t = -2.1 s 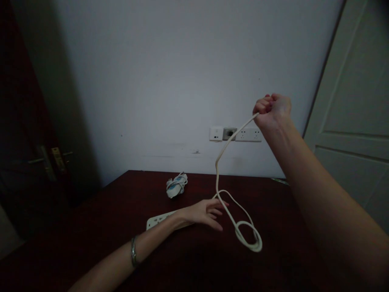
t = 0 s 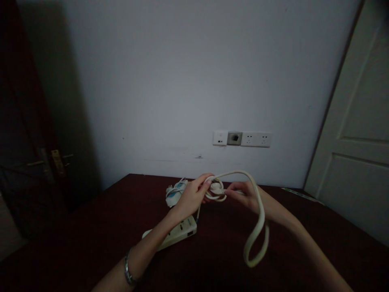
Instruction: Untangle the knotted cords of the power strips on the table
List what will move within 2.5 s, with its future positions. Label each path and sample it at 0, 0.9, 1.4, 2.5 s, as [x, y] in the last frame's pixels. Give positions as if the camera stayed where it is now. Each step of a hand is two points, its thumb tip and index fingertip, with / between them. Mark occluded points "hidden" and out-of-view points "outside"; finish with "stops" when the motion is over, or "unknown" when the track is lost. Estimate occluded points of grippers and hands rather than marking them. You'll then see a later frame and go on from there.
left hand: [211, 181]/[215, 176] [217, 194]/[224, 186] [209, 189]/[215, 190] [216, 207]/[220, 201]
right hand: [226, 190]/[228, 199] [218, 192]/[218, 193] [261, 167]/[260, 167] unknown

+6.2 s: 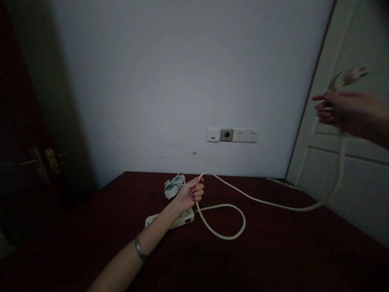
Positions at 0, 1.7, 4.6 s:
left hand: [200, 180]/[203, 181] [195, 193]/[193, 186] [211, 152]/[214, 155]
right hand: [308, 100]/[299, 108] [282, 96]/[287, 94] unknown

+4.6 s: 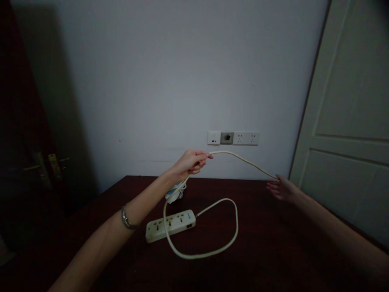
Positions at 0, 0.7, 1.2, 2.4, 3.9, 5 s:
left hand: [209, 156]/[213, 159] [210, 137]/[217, 140] [195, 136]/[208, 142] [214, 185]/[218, 184] [161, 90]/[167, 91] [203, 198]/[211, 198]

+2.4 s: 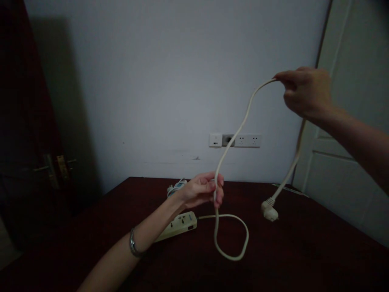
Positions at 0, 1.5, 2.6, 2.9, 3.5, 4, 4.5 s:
left hand: [218, 186]/[221, 185] [166, 95]/[172, 96] [207, 199]/[214, 199] [212, 183]/[217, 180] [206, 176]/[202, 182] [199, 173]/[206, 171] [198, 160]/[205, 169]
right hand: [282, 80]/[277, 75] [227, 177]/[222, 183] [216, 166]/[215, 171] [215, 181]/[214, 191] [220, 176]/[218, 187] [228, 151]/[234, 165] [232, 156]/[237, 165]

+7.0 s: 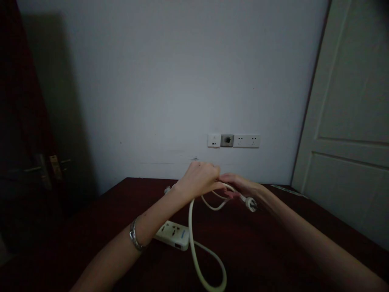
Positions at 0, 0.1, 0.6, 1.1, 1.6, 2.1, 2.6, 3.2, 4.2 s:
white power strip with long cord and plug: [170, 234] [169, 233] [166, 231] [172, 231] [173, 225] [173, 226] [173, 226] [172, 228] [161, 219]
left hand: [227, 184]/[215, 177] [225, 184]/[212, 176] [197, 191]/[199, 189] [201, 168]/[201, 176] [193, 163]/[195, 168] [192, 164]/[194, 174] [193, 168]/[196, 172] [193, 167]/[202, 173] [155, 228]/[169, 214]
right hand: [218, 179]/[227, 194] [220, 175]/[226, 193] [218, 180]/[218, 188] [225, 171]/[219, 174] [221, 168]/[217, 176] [219, 170]/[221, 179] [221, 171]/[223, 178] [224, 167]/[229, 177] [244, 147]/[251, 151]

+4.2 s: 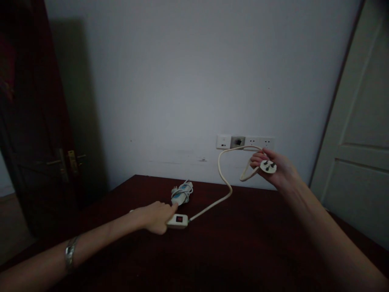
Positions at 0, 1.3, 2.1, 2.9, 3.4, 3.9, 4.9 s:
white power strip with long cord and plug: [169, 220] [184, 228] [176, 228] [183, 234] [182, 235] [182, 230] [189, 214]
left hand: [163, 228]/[176, 215] [196, 244]/[200, 218] [240, 232]/[238, 229] [228, 211]/[230, 219] [227, 224]/[227, 230] [214, 260]/[228, 242] [215, 193]/[211, 187]
right hand: [258, 151]/[267, 155] [254, 153]/[259, 159] [263, 154]/[270, 160] [231, 177]/[232, 185] [217, 206]/[222, 213] [215, 210]/[222, 219] [218, 200]/[217, 203]

